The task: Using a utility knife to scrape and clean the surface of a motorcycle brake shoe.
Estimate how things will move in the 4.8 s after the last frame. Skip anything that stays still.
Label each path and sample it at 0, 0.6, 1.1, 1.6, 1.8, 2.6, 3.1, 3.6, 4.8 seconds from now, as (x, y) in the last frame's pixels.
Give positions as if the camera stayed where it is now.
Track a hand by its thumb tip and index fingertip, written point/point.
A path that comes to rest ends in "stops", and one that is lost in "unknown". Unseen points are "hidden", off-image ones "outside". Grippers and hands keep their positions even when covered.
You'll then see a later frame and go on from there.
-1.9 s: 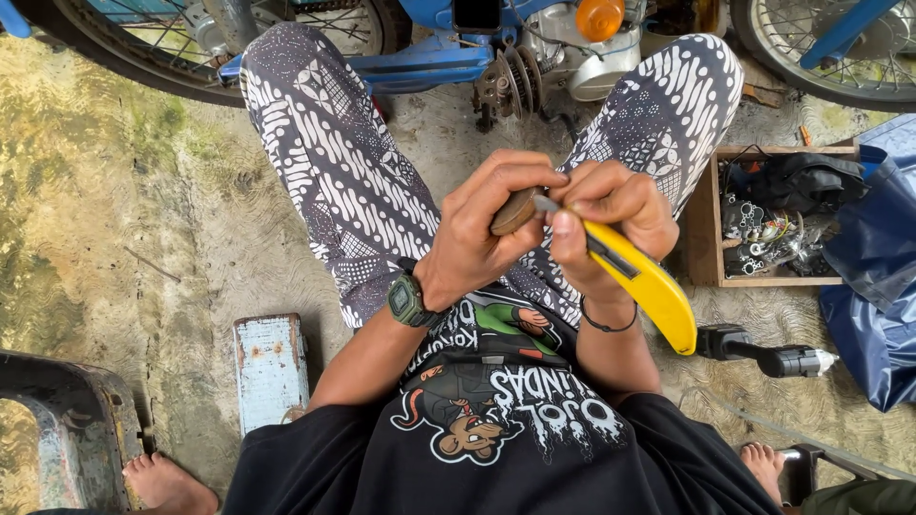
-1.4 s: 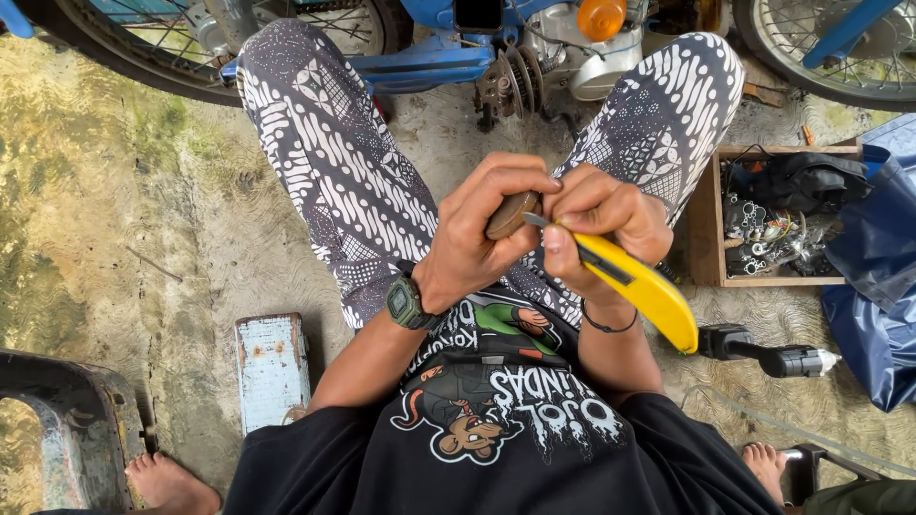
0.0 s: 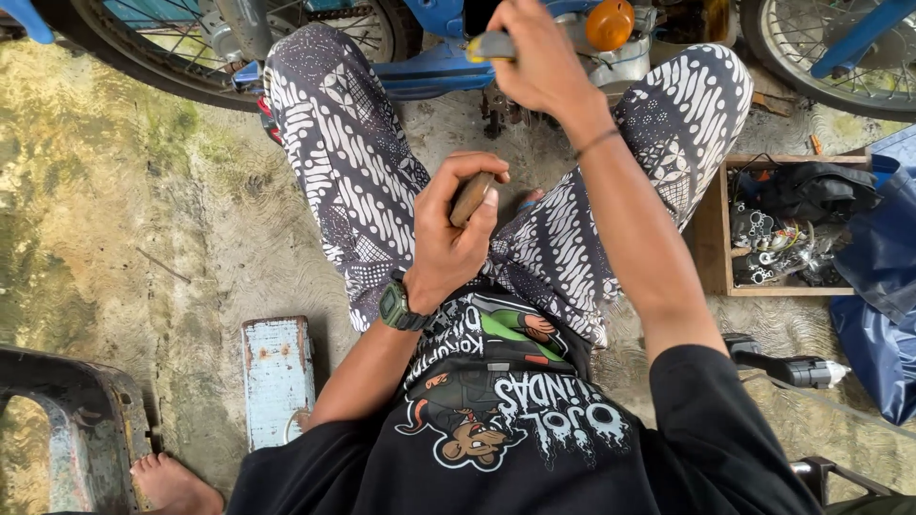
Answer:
yellow utility knife: (492, 47) (492, 46) (622, 260) (614, 294) (617, 285) (611, 307) (603, 320) (600, 322) (606, 308)
small brown brake shoe: (471, 199) (473, 201) (507, 227) (499, 238) (494, 237) (506, 249) stops
left hand: (494, 195)/(501, 169) (495, 199)/(498, 170) (529, 218)/(542, 200) (533, 231)/(537, 229) (529, 235)/(532, 239) (509, 250)/(536, 244) (499, 249)/(534, 246) (496, 249)/(535, 245) (519, 268)/(542, 205)
right hand: (509, 52)/(497, 43) (489, 51)/(494, 33) (581, 196)/(570, 179) (553, 244)/(547, 239) (540, 237)/(549, 240) (539, 264)/(553, 266) (528, 275)/(545, 280) (527, 273)/(545, 280) (538, 260)/(554, 266)

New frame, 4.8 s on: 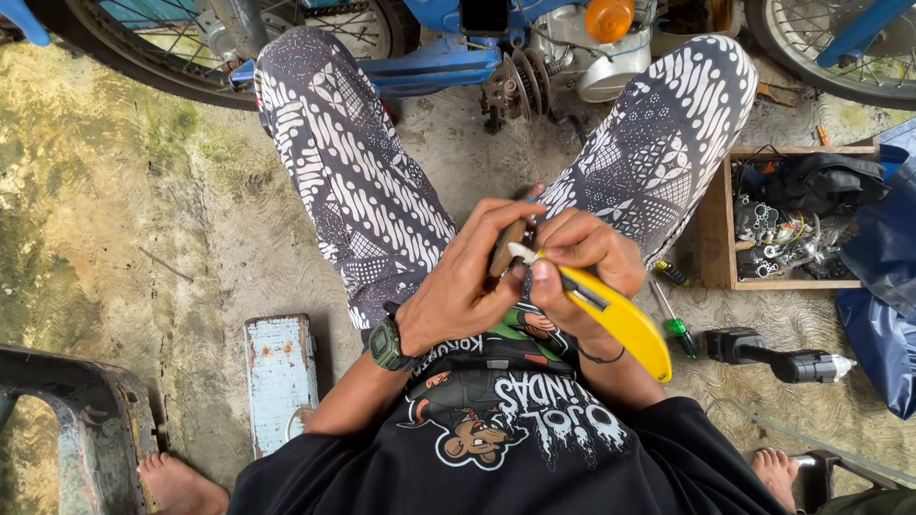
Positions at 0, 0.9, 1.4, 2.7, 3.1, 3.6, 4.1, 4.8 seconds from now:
left hand: (516, 263)/(538, 199) (542, 254)/(551, 209) (542, 249)/(554, 216) (538, 244)/(546, 223) (538, 247)/(549, 221) (532, 240)/(546, 218) (533, 244)/(543, 219) (526, 239)/(540, 217)
right hand: (534, 255)/(551, 261) (549, 255)/(569, 264) (544, 268)/(567, 272) (548, 266)/(565, 275) (545, 266)/(566, 271) (548, 251)/(567, 255) (541, 265)/(559, 272) (546, 254)/(564, 262)

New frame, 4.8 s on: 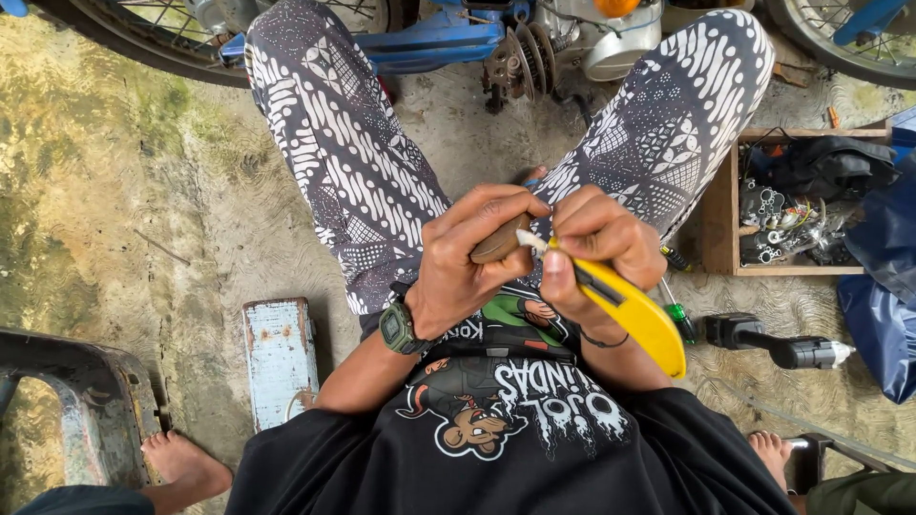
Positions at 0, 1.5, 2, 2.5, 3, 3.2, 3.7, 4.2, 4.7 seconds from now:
yellow utility knife: (618, 293) (638, 264) (573, 203) (568, 215) (553, 206) (544, 220) (545, 228) (540, 232) (551, 227)
small brown brake shoe: (501, 239) (493, 219) (481, 177) (479, 182) (474, 177) (477, 179) (479, 187) (483, 194) (488, 193)
left hand: (527, 227)/(542, 205) (528, 214)/(530, 174) (486, 182)/(495, 151) (487, 191)/(485, 150) (491, 192)/(488, 137) (501, 197)/(494, 132) (491, 217)/(488, 138) (499, 220)/(498, 153) (511, 209)/(506, 146)
right hand: (548, 242)/(567, 251) (586, 204)/(593, 197) (523, 228)/(546, 137) (517, 288)/(549, 157) (541, 217)/(554, 185) (515, 221)/(516, 190) (510, 218)/(506, 195) (513, 219)/(506, 203) (518, 209)/(513, 201)

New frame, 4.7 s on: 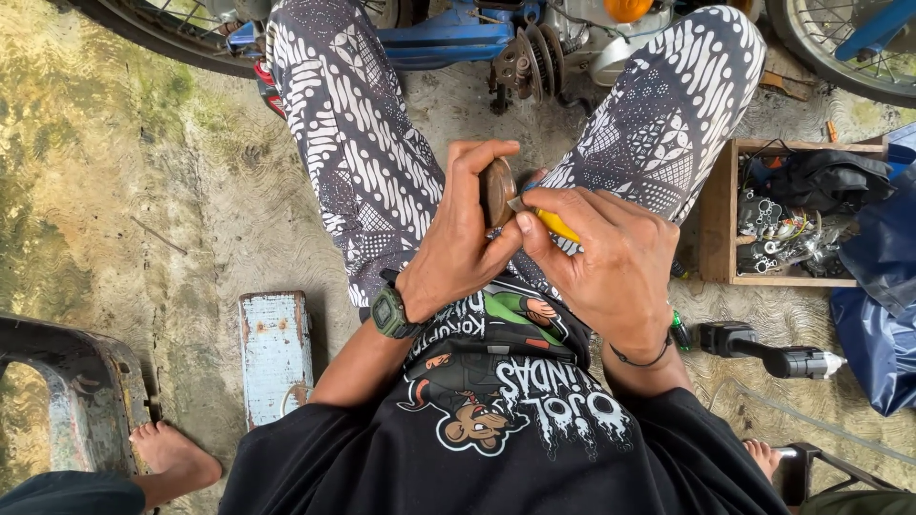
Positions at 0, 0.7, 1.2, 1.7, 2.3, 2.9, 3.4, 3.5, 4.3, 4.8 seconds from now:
yellow utility knife: (561, 227) (556, 238) (559, 232) (560, 240) (555, 244) (555, 242) (552, 240) (558, 229) (608, 198) (611, 193)
small brown brake shoe: (498, 192) (494, 194) (497, 199) (495, 198) (492, 195) (493, 192) (490, 190) (497, 193) (530, 184) (533, 182)
left hand: (520, 208)/(518, 145) (538, 182)/(512, 160) (536, 203)/(512, 163) (538, 201)/(510, 165) (523, 184)/(506, 162) (523, 183)/(508, 158) (521, 180)/(506, 159) (533, 193)/(512, 158) (562, 194)/(558, 153) (566, 179)/(560, 157)
right hand: (529, 208)/(523, 200) (513, 224)/(537, 217) (516, 212)/(534, 201) (517, 221)/(539, 219) (513, 226)/(534, 220) (514, 222)/(533, 215) (510, 223)/(533, 219) (517, 211)/(534, 196) (558, 176)/(587, 183) (559, 159)/(597, 186)

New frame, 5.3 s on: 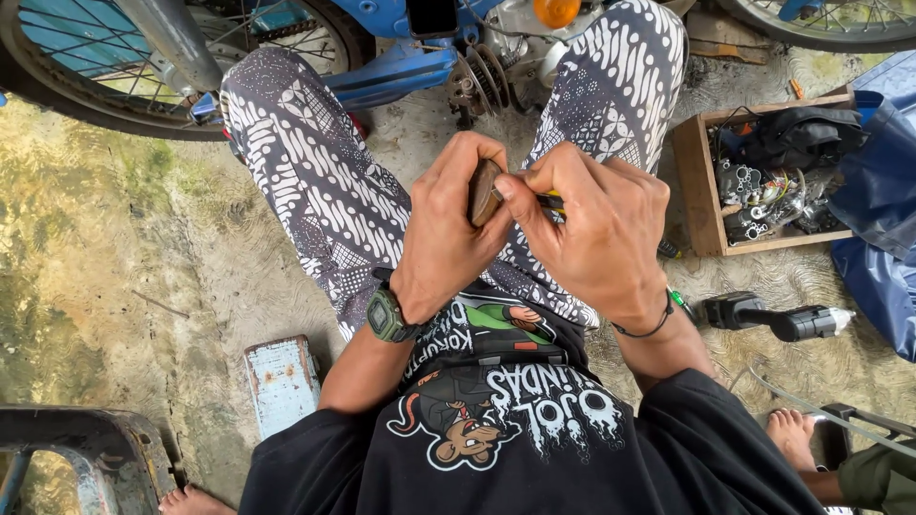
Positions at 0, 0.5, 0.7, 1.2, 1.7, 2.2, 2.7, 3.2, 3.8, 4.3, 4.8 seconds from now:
yellow utility knife: (552, 199) (549, 193) (548, 192) (544, 185) (542, 192) (546, 199) (548, 193) (562, 188) (570, 166) (576, 172) (577, 173)
small brown brake shoe: (484, 192) (482, 190) (484, 188) (477, 184) (479, 183) (482, 178) (491, 178) (502, 167) (504, 155) (512, 150) (519, 150)
left hand: (518, 187)/(506, 165) (517, 182)/(502, 166) (513, 182)/(501, 158) (509, 176)/(494, 154) (511, 183)/(497, 158) (513, 175)/(503, 153) (521, 170)/(512, 153) (534, 164)/(524, 141) (540, 151)/(527, 130) (542, 156)/(543, 131) (554, 153)/(551, 130)
right hand: (503, 171)/(542, 193) (504, 165)/(541, 185) (504, 162)/(541, 185) (497, 157)/(537, 179) (499, 164)/(536, 186) (497, 167)/(541, 195) (506, 159)/(545, 182) (516, 156)/(555, 175) (527, 136)/(564, 154) (531, 141)/(573, 157) (538, 134)/(574, 153)

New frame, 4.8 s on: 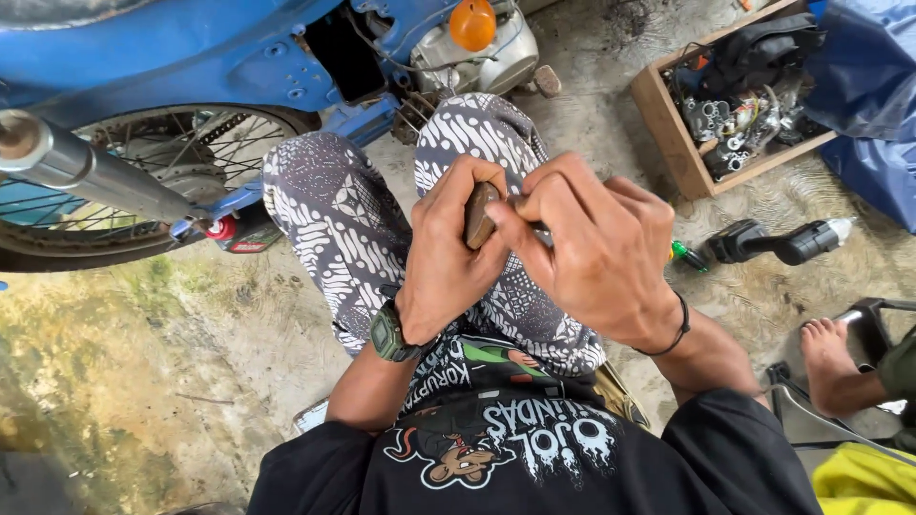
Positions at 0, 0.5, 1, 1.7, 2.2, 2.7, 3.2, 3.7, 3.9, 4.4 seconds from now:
yellow utility knife: (538, 229) (537, 224) (563, 181) (530, 189) (534, 188) (525, 184) (517, 168) (512, 174) stops
small brown brake shoe: (481, 215) (479, 224) (462, 210) (457, 199) (457, 192) (445, 187) (437, 184) (432, 190) (434, 192) (438, 186)
left hand: (514, 211)/(507, 193) (514, 216)/(506, 200) (492, 204)/(471, 173) (484, 193)/(480, 154) (487, 185)/(473, 157) (473, 171)/(460, 160) (457, 168)/(449, 155) (461, 174)/(446, 164) (461, 175)/(445, 168) (471, 168)/(453, 162)
right hand: (496, 198)/(531, 211) (496, 198)/(532, 211) (513, 165)/(539, 164) (477, 195)/(491, 190) (465, 177)/(486, 184) (456, 180)/(472, 187) (447, 159)/(464, 167) (443, 173)/(459, 179) stops

